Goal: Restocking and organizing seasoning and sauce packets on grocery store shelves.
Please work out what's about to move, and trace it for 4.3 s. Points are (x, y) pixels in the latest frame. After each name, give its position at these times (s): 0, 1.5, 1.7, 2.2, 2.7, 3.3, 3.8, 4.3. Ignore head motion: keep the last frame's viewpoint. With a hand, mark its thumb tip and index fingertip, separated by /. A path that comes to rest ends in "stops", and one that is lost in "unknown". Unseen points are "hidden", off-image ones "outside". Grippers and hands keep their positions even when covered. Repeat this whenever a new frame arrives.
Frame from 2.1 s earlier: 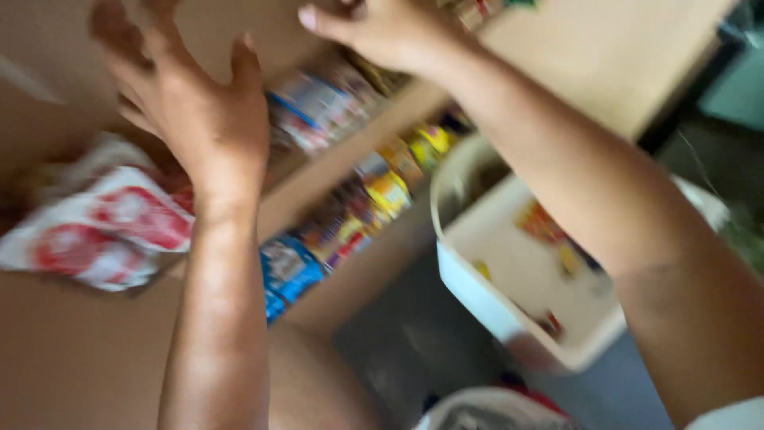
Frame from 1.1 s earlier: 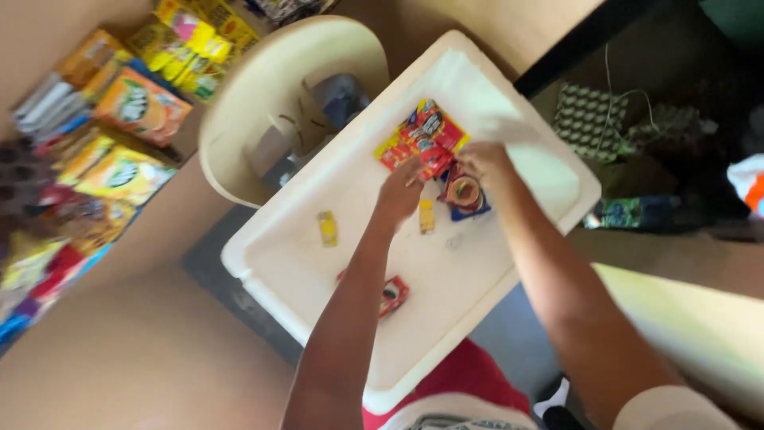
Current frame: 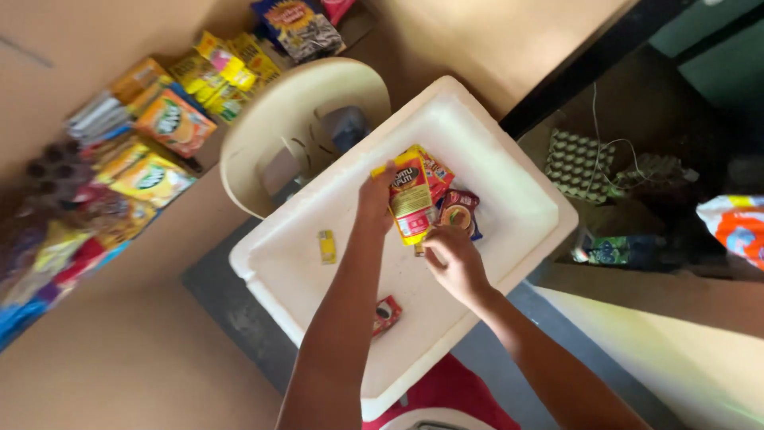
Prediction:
red and yellow Datu Puti soy sauce pouch: (411, 197) (190, 281) (210, 286) (263, 252) (277, 237) (338, 246) (165, 322) outside
left hand: (391, 164)/(400, 166) (6, 340)/(32, 311) (29, 334)/(64, 304) (86, 300)/(123, 284) (174, 303)/(183, 212) (239, 274)/(231, 210) outside outside
right hand: (428, 247)/(430, 241) (311, 344)/(307, 324) (332, 348)/(330, 328) (387, 303)/(382, 296) (376, 342)/(378, 297) (329, 350)/(299, 281) (198, 420)/(170, 336) outside

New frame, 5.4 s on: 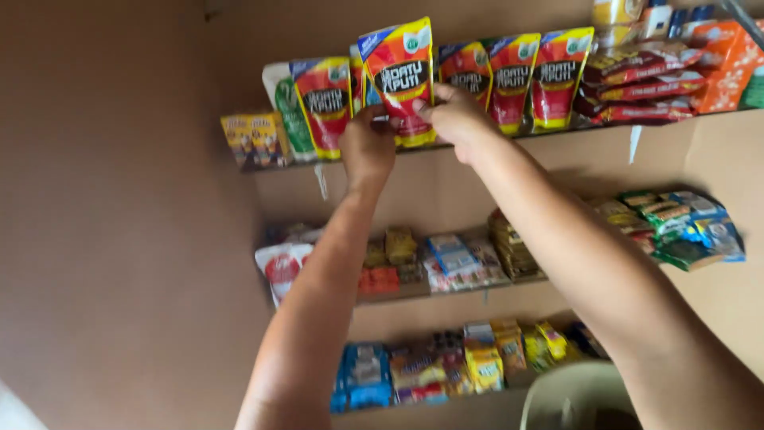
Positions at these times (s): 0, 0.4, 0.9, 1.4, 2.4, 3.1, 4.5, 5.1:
red and yellow Datu Puti soy sauce pouch: (401, 84) (398, 95) (396, 105) (405, 101) (413, 102) (412, 90) stops
left hand: (390, 119)/(387, 111) (395, 124)/(388, 112) (393, 142)/(367, 108) (402, 135)/(382, 105) (388, 141)/(385, 111) (418, 146)/(397, 110) (648, 371)/(635, 360) outside
right hand: (413, 104)/(414, 95) (406, 115)/(404, 110) (402, 124)/(405, 120) (424, 137)/(425, 107) (424, 138)/(412, 108) (438, 153)/(443, 130) (744, 396)/(757, 408) outside

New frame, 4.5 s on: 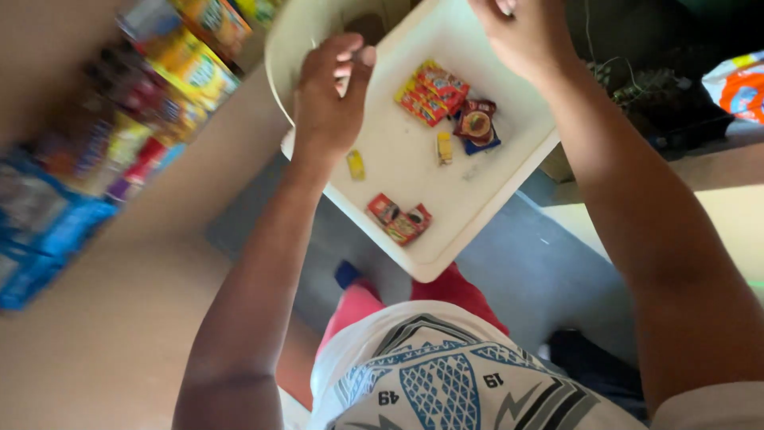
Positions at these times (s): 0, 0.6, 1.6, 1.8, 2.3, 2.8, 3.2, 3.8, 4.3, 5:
Papa banana ketchup pouch: (444, 86) (444, 86) (458, 103) (456, 94) (412, 100) (397, 141) (396, 120) (348, 57) (256, 7) outside
Papa banana ketchup pouch: hidden (456, 71) (454, 102) (452, 93) (407, 111) (390, 175) (396, 148) (361, 74) (267, 6) hidden
left hand: (370, 56)/(355, 39) (449, 101)/(442, 100) (441, 74)/(442, 88) (441, 59)/(433, 63) (403, 59)/(387, 75) (389, 136)/(361, 111) (355, 97)/(368, 79) (264, 23)/(261, 24) (334, 50)/(213, 23) unknown
right hand: outside/(494, 5) (496, 74)/(492, 71) (475, 92)/(467, 72) (473, 87)/(460, 56) (418, 141)/(403, 112) (394, 213)/(381, 182) (453, 106)/(410, 69) outside outside unknown

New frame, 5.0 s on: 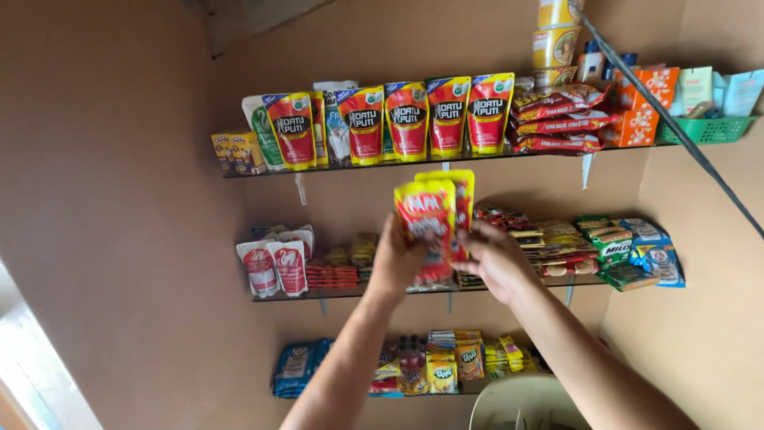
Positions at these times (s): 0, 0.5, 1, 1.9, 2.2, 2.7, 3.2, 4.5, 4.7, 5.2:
Papa banana ketchup pouch: (426, 229) (317, 135) (321, 125) stops
Papa banana ketchup pouch: (454, 213) (454, 117) (451, 119) (447, 120) (445, 120) (440, 120) (443, 120) stops
left hand: (432, 232)/(421, 213) (324, 140)/(309, 133) (322, 134)/(297, 113) (329, 154)/(307, 131) (329, 154)/(306, 134) (320, 156)/(326, 122) (318, 160)/(327, 126) (358, 152)/(361, 119) (359, 150)/(361, 119) (376, 164)/(361, 124)
right hand: (463, 233)/(455, 225) (467, 134)/(469, 125) (461, 132)/(465, 127) (444, 149)/(459, 138) (440, 151)/(457, 136) (438, 153)/(441, 137) (447, 154)/(435, 141) (419, 157)/(415, 141) (419, 156)/(415, 141) (423, 160)/(420, 144)

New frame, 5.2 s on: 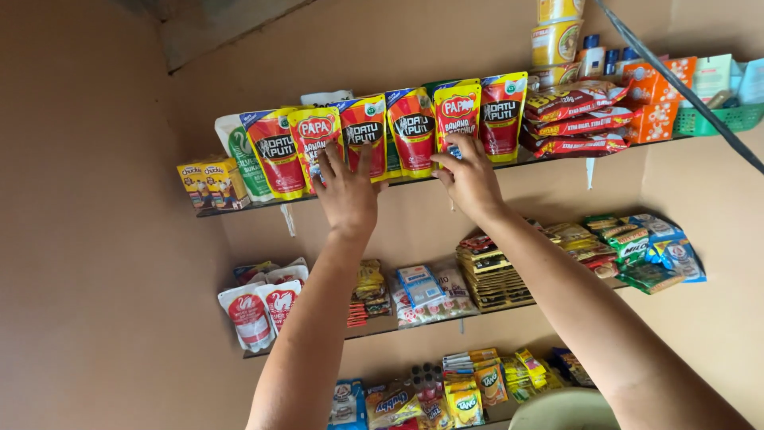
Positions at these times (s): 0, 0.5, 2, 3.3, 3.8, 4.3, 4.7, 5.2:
Papa banana ketchup pouch: hidden hidden outside (627, 407) (593, 384) (612, 355) (617, 357) (587, 307)
left hand: (384, 184)/(365, 142) (409, 196)/(377, 153) outside (620, 377)/(611, 377) (581, 349)/(573, 345) (616, 321)/(617, 315) (610, 311)/(613, 309) (585, 335)/(575, 326)
right hand: (437, 175)/(433, 158) (451, 191)/(454, 172) outside (635, 390)/(633, 390) (593, 391)/(586, 373) (656, 401)/(644, 393) (662, 393)/(661, 397) (616, 324)/(620, 321)

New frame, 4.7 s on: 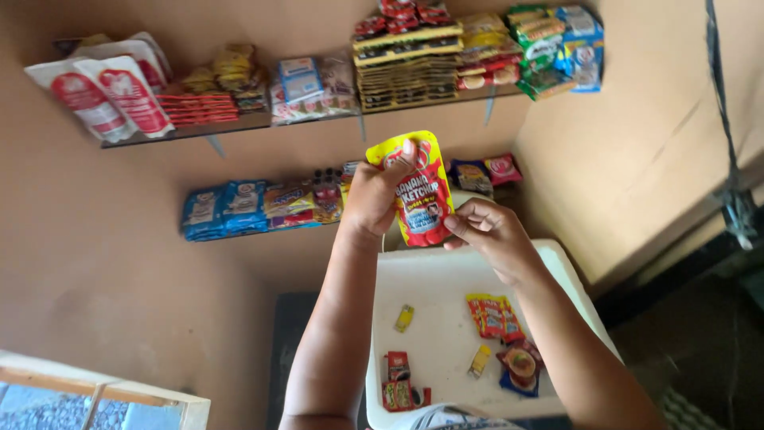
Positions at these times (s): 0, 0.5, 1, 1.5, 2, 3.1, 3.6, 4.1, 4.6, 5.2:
Papa banana ketchup pouch: (415, 189) (401, 141) (392, 132) outside outside outside outside outside outside outside
left hand: (408, 145)/(421, 144) (384, 167)/(386, 159) (367, 159)/(369, 154) (328, 27)/(329, 20) outside outside outside outside outside outside
right hand: (450, 220)/(450, 223) (431, 160)/(437, 157) (427, 150)/(432, 149) (397, 22)/(395, 25) outside outside outside outside outside outside

